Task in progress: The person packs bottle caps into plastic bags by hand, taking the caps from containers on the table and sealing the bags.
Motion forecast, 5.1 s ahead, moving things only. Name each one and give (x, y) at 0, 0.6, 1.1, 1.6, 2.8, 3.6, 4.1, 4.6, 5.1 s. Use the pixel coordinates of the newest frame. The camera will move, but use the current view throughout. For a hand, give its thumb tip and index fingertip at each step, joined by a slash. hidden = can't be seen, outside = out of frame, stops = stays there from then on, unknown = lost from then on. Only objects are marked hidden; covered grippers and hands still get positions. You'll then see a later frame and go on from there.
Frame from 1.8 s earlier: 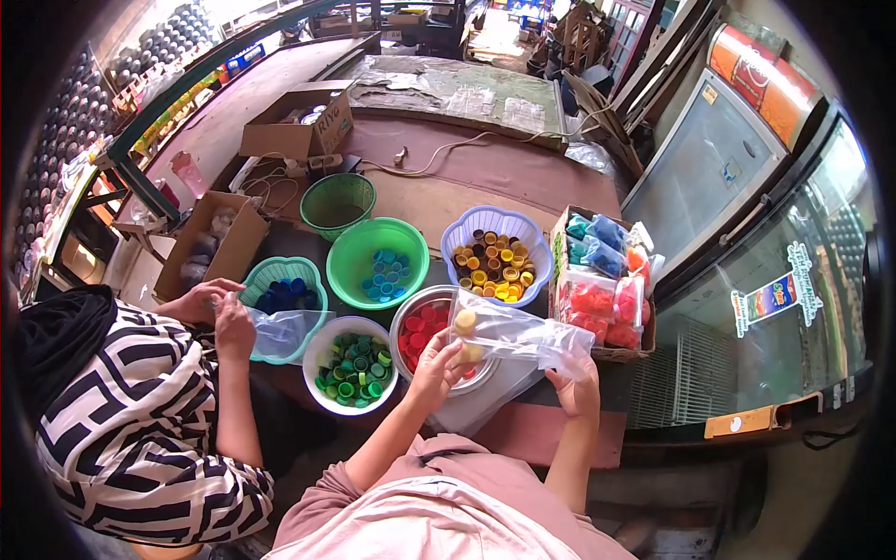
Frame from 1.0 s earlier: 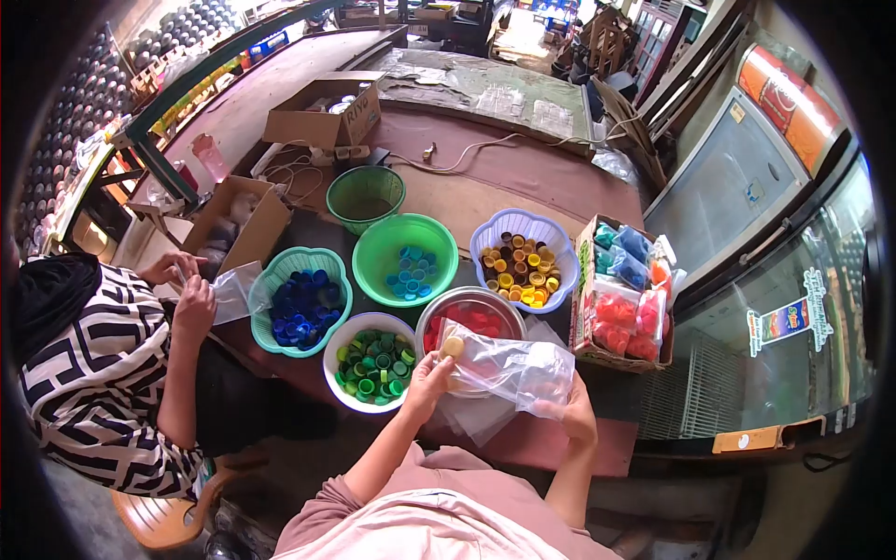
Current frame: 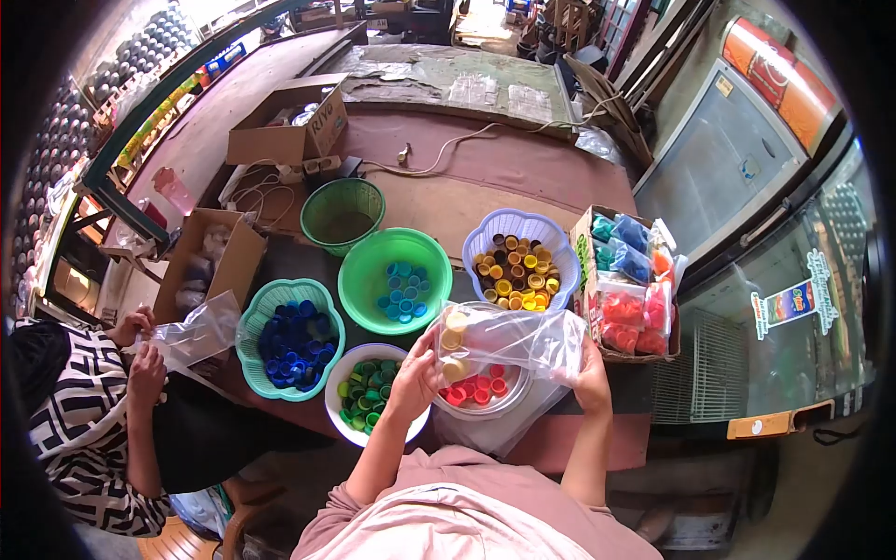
clear plastic bag with gold caps: (510, 343) (475, 369) (486, 345) (489, 335) (483, 337) (480, 331) (479, 329) (482, 331) (473, 345)
gold bottle cap: hidden hidden hidden hidden (512, 253) (479, 332) hidden hidden hidden
left hand: (428, 353)/(437, 327) (484, 395)/(477, 329) (490, 379)/(493, 345) (490, 361)/(474, 330) (489, 370)/(467, 336) (493, 361)/(466, 321) (491, 365)/(464, 324) (493, 368)/(469, 325) (488, 383)/(454, 345)
right hand: (551, 374)/(562, 324) (483, 374)/(475, 350) (491, 348)/(484, 321) (495, 307)/(496, 300) (507, 259)/(515, 249) (491, 325)/(484, 298) (484, 276)/(484, 260) (509, 297)/(511, 282) (524, 298)/(532, 284)

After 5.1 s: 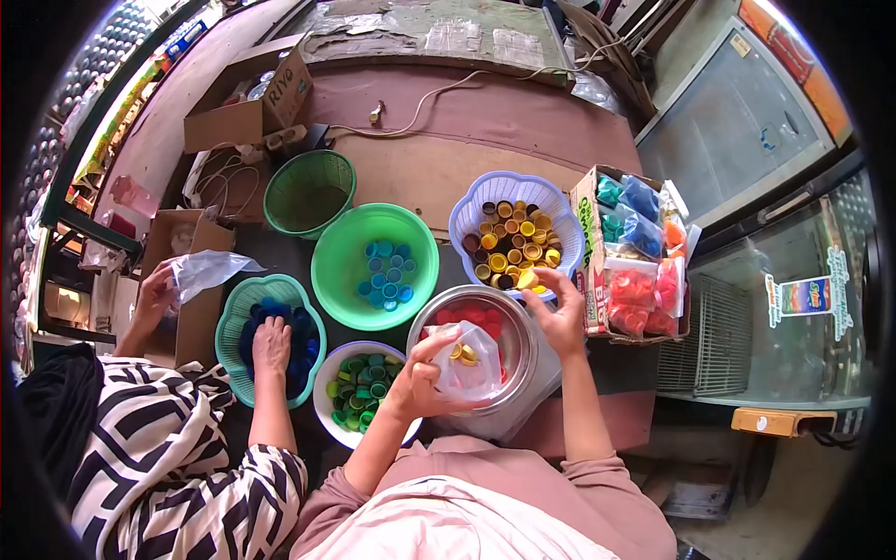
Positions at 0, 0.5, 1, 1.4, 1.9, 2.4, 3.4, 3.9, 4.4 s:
clear plastic bag with gold caps: (465, 361) (475, 380) (519, 366) (514, 397) (518, 400) (515, 381) (476, 378) (483, 366) (476, 352)
left hand: (484, 398)/(442, 369) (456, 409)/(425, 348) (456, 402)/(462, 365) (451, 425)/(460, 392) (451, 407)/(464, 389) (446, 390)/(458, 372) (486, 423)/(453, 347) (481, 396)/(479, 329) (479, 385)/(470, 318)
right hand: (523, 294)/(533, 277) (489, 389)/(481, 359) (575, 376)/(574, 337) (572, 408)/(571, 372) (572, 419)/(572, 388) (571, 397)/(568, 366) (486, 392)/(484, 357) (537, 251)/(535, 245) (521, 245)/(522, 242)

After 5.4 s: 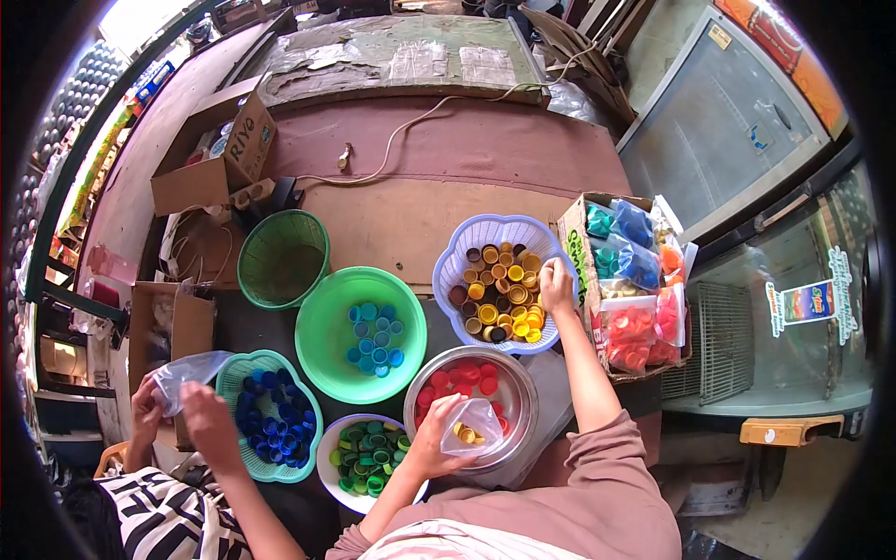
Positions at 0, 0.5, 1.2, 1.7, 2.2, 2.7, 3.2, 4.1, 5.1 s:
clear plastic bag with gold caps: (472, 427) (470, 428) (472, 434) (477, 436) (505, 429) (518, 473) (524, 490) (521, 490) (517, 471)
left hand: (479, 454)/(462, 397) (479, 454)/(458, 399) (486, 459)/(456, 402) (488, 457)/(459, 402) (388, 451)/(449, 417) (457, 496)/(470, 472) (460, 503)/(474, 486) (459, 502)/(469, 480) (441, 472)/(451, 464)
right hand: (543, 266)/(542, 269) (530, 285)/(534, 280) (498, 437)/(504, 428) (480, 440)/(478, 426) (575, 426)/(562, 406) (593, 469)/(578, 445) (595, 497)/(586, 468) (590, 502)/(583, 472) (580, 476)/(576, 450)

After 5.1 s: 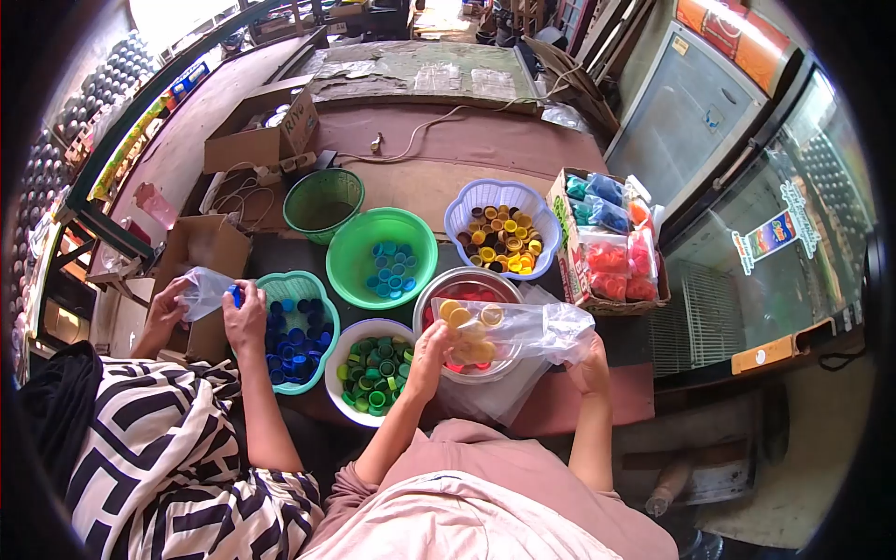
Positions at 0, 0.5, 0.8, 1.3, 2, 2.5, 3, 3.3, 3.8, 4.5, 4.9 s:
clear plastic bag with gold caps: (512, 330) (501, 331) (503, 330) (488, 335) (506, 320) (502, 320) (500, 320) (497, 321) (472, 326) (477, 301) (480, 302)
gold bottle cap: hidden hidden hidden hidden hidden hidden hidden hidden hidden (538, 249) (511, 235)
left hand: (446, 328)/(455, 325) (431, 321)/(449, 321) (448, 329)/(455, 326) (458, 332)/(448, 321) (453, 355)/(454, 304) (456, 343)/(451, 304) (466, 352)/(447, 303) (467, 350)/(435, 305) (488, 357)/(457, 294) (489, 328)/(466, 274) (490, 330)/(469, 275)
right hand: (570, 339)/(563, 319) (557, 332)/(549, 314) (560, 336)/(552, 318) (532, 344)/(532, 324) (566, 328)/(560, 306) (559, 330)/(555, 308) (555, 328)/(550, 311) (549, 329)/(548, 312) (470, 333)/(467, 313) (531, 249)/(533, 249) (508, 254)/(505, 247)

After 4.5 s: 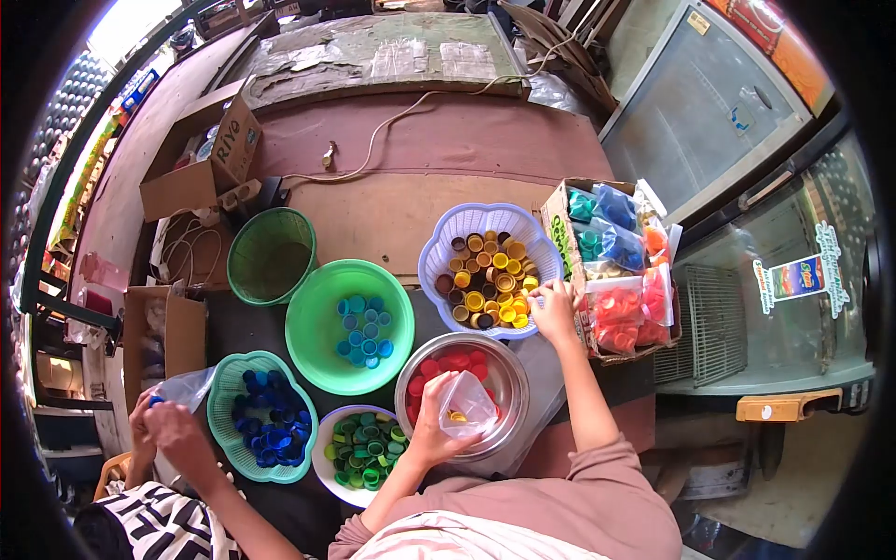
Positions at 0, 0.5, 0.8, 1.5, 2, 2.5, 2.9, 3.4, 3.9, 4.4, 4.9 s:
gold bottle cap: (536, 301) (506, 320) hidden hidden hidden hidden hidden hidden hidden hidden hidden
gold bottle cap: hidden hidden (505, 282) (466, 399) hidden hidden hidden hidden hidden hidden hidden
gold bottle cap: hidden hidden hidden hidden hidden (513, 295) (482, 320) hidden hidden hidden hidden
gold bottle cap: hidden hidden hidden hidden hidden hidden hidden (511, 276) (498, 300) hidden hidden
right hand: (528, 302)/(530, 299) (503, 349)/(499, 337) (508, 292)/(507, 285) (486, 405)/(479, 395) (516, 285)/(521, 278) (515, 305)/(519, 300) (489, 331)/(488, 321) (512, 283)/(511, 279) (511, 305)/(514, 301) (473, 376)/(475, 366) (522, 271)/(528, 257)

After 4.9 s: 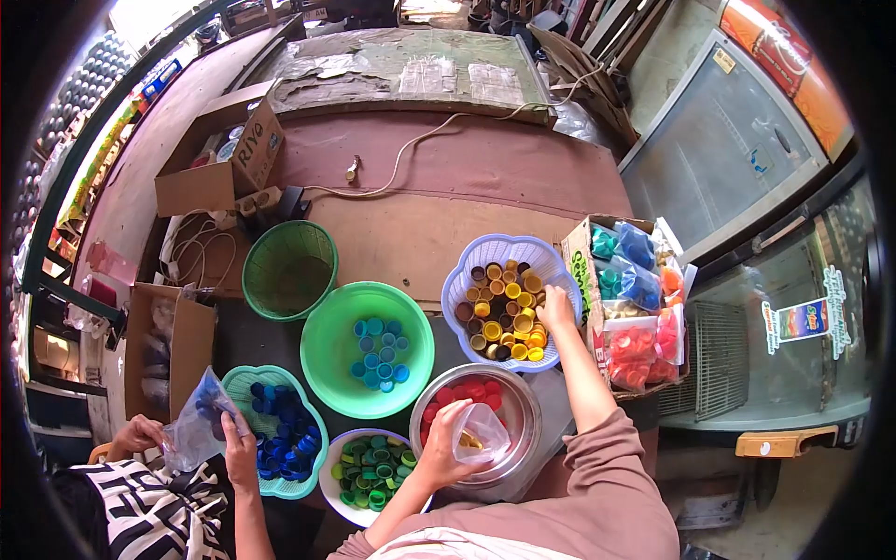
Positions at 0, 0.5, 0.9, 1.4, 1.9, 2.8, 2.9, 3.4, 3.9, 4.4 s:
clear plastic bag with gold caps: (479, 434) (478, 435) (481, 437) (477, 433) (483, 443) (506, 502) (507, 512) (539, 535) (536, 536) (494, 464)
gold bottle cap: (540, 298) (539, 303) (541, 314) (493, 428) hidden hidden hidden hidden hidden hidden
left hand: (490, 457)/(469, 404) (488, 457)/(469, 404) (491, 460)/(471, 408) (491, 455)/(466, 403) (492, 461)/(467, 409) (480, 523)/(472, 499) (473, 530)/(464, 505) (488, 543)/(476, 522) (498, 546)/(490, 518) (454, 487)/(440, 460)
right hand: (540, 304)/(547, 291) (532, 311)/(538, 295) (539, 317)/(542, 303) (504, 446)/(485, 412) (486, 467)/(490, 430) (551, 501)/(556, 455) (558, 502)/(562, 471) (586, 537)/(592, 521) (577, 539)/(578, 533) (540, 453)/(539, 445)

